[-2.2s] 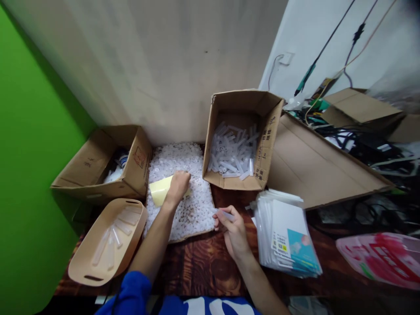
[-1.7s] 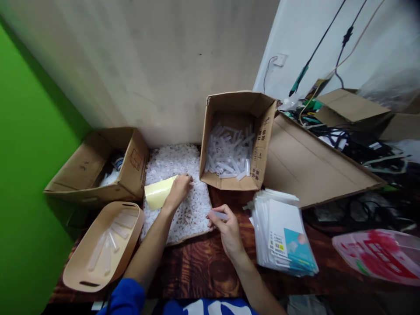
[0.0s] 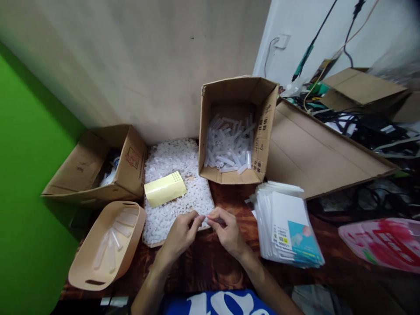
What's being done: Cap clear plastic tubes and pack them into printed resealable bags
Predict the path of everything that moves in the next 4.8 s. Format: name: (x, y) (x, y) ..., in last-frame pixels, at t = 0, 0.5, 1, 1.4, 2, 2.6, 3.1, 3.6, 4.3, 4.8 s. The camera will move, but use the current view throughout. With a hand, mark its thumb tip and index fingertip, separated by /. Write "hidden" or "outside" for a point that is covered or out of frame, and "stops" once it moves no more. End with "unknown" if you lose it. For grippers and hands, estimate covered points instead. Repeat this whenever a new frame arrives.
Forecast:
clear plastic tube: (214, 220) (209, 213) (203, 206) (199, 200) hidden hidden hidden hidden hidden hidden
printed resealable bag: (293, 226) (293, 227) (221, 235) (168, 258) outside (138, 250) (161, 230) (170, 221) (186, 214) (186, 218)
capped clear plastic tube: (115, 238) (115, 238) (115, 238) (115, 238) (140, 218) (167, 197) hidden hidden hidden hidden
left hand: (201, 216)/(200, 227) (282, 220)/(263, 218) (213, 222)/(208, 211) (160, 246)/(163, 237) outside/(49, 302) (127, 239)/(131, 232) (156, 215)/(159, 214) (160, 213)/(160, 209) (186, 210)/(190, 203) (194, 198)/(200, 194)

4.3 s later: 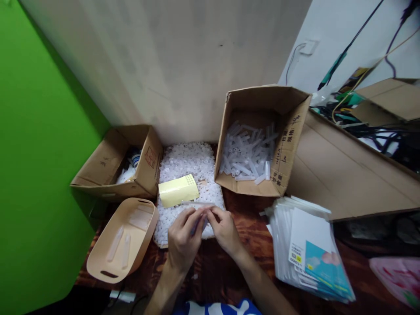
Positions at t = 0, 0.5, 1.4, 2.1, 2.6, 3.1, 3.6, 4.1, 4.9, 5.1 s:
printed resealable bag: (202, 220) (202, 224) (211, 204) (215, 218) (234, 217) (236, 216) (246, 216) (226, 212) (210, 206) (212, 218)
left hand: (202, 217)/(207, 209) (211, 205)/(217, 202) unknown
right hand: (205, 209)/(198, 213) (209, 207)/(204, 214) (228, 194)/(220, 185) (232, 204)/(225, 198) (259, 207)/(251, 199) (264, 208)/(256, 200) (277, 210)/(269, 201) (242, 207)/(239, 195) (222, 214)/(222, 218) (227, 230)/(227, 235)

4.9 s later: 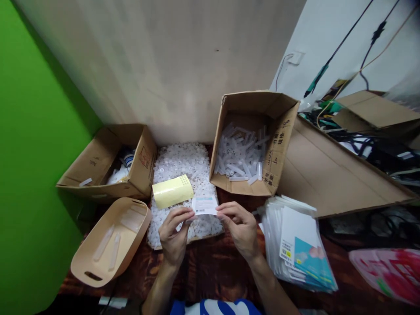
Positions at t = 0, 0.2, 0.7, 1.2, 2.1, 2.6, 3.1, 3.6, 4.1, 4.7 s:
printed resealable bag: (205, 206) (208, 217) (210, 242) (210, 240) (208, 241) (209, 242) (212, 240) (235, 254) hidden hidden
left hand: (192, 217)/(194, 216) (195, 232)/(195, 232) (203, 270)/(203, 272) (201, 267)/(202, 272) (201, 256)/(201, 273) (201, 256)/(199, 258) (213, 264)/(205, 269) (225, 271)/(221, 294) (194, 221)/(197, 220) (195, 218)/(200, 216)
right hand: (218, 213)/(218, 217) (222, 229)/(222, 234) (225, 267)/(228, 268) (224, 260)/(227, 269) (221, 248)/(225, 266) (223, 247)/(228, 265) (212, 260)/(214, 246) (244, 251)/(232, 237) (299, 212)/(289, 205) (234, 172)/(229, 172)

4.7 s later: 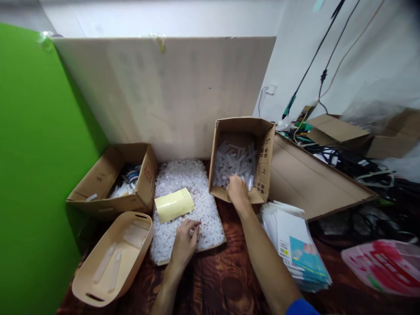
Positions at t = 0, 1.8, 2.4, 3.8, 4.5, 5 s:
clear plastic tube: hidden (219, 254) (225, 229) (221, 225) (224, 232) (239, 232)
small white plastic cap: hidden hidden (192, 213) (207, 222) (215, 229) hidden
left hand: (198, 226)/(202, 225) (208, 245)/(203, 246) (195, 213)/(196, 212) (208, 220)/(209, 226) (214, 224)/(213, 242) (243, 223)/(242, 221)
right hand: (230, 182)/(226, 182) (216, 255)/(212, 253) (219, 228)/(215, 225) (219, 224)/(214, 225) (224, 232)/(220, 229) (234, 227)/(229, 230)

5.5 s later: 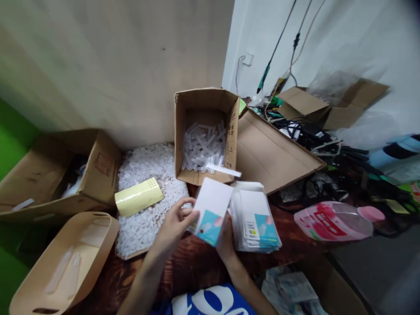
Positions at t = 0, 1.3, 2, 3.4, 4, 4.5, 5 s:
printed resealable bag: (211, 211) outside (129, 256) (182, 261) (179, 244) (172, 219) (176, 208)
left hand: (201, 213)/(197, 208) outside/(55, 304) (128, 250)/(140, 231) (178, 219)/(183, 219) (63, 161)/(58, 163) (187, 227)/(177, 201) (168, 210)/(167, 206)

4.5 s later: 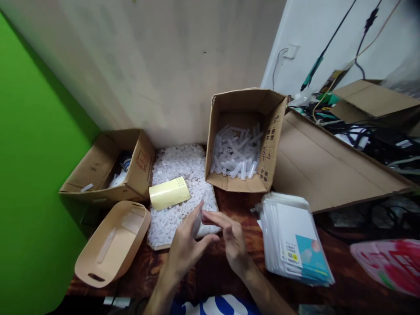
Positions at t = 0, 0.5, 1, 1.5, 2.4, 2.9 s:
printed resealable bag: (202, 223) (206, 213) (207, 217) (210, 225) (213, 242) (213, 241)
left hand: (217, 234)/(208, 206) (198, 213)/(197, 209) (190, 236)/(188, 238) (199, 250)/(201, 241) (205, 271)/(203, 275) (204, 269)/(203, 273)
right hand: (223, 222)/(203, 215) (214, 217)/(216, 215) (218, 231)/(221, 232) (222, 240)/(225, 245) (227, 264)/(231, 269) (227, 257)/(231, 267)

